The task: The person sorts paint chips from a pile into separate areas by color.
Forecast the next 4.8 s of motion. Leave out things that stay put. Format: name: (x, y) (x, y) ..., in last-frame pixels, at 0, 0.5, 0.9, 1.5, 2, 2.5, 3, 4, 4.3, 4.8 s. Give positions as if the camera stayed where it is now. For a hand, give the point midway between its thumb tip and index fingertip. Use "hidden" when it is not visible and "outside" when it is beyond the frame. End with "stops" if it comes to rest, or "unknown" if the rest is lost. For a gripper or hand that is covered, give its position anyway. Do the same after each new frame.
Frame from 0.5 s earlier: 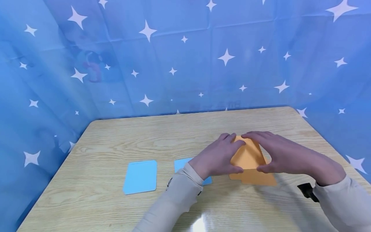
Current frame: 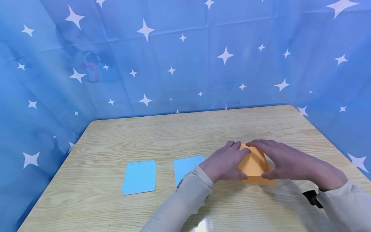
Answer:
orange paint chip: (253, 160) (255, 169) (252, 168) (249, 168) stops
light blue paint chip: (189, 169) (189, 169) (189, 169) (189, 169) (189, 169) (189, 169) (188, 172) (176, 160) (161, 161) (136, 165)
left hand: (254, 165) (252, 173) (245, 170) (206, 150) (193, 162) (194, 173) (195, 174) (181, 162) (167, 163) (144, 166)
right hand: (258, 161) (256, 170) (248, 166) (220, 153) (210, 156) (204, 169) (202, 171) (192, 158) (177, 158) (155, 162)

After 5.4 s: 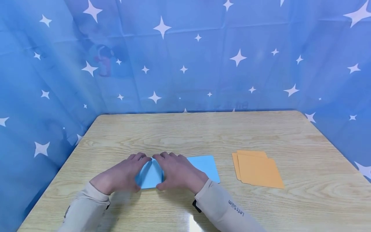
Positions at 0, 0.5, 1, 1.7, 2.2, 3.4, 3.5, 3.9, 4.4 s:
light blue paint chip: (148, 173) (147, 175) (159, 175) stops
light blue paint chip: (203, 168) (203, 168) (203, 168) (203, 168) (207, 171) (200, 159) (197, 157) (174, 158) (147, 162)
left hand: (150, 176) (152, 179) (168, 171) (202, 174) (206, 174) (197, 161) (194, 159) (170, 160) (147, 165)
right hand: (159, 172) (160, 177) (183, 167) (212, 171) (211, 172) (205, 160) (202, 157) (179, 157) (155, 160)

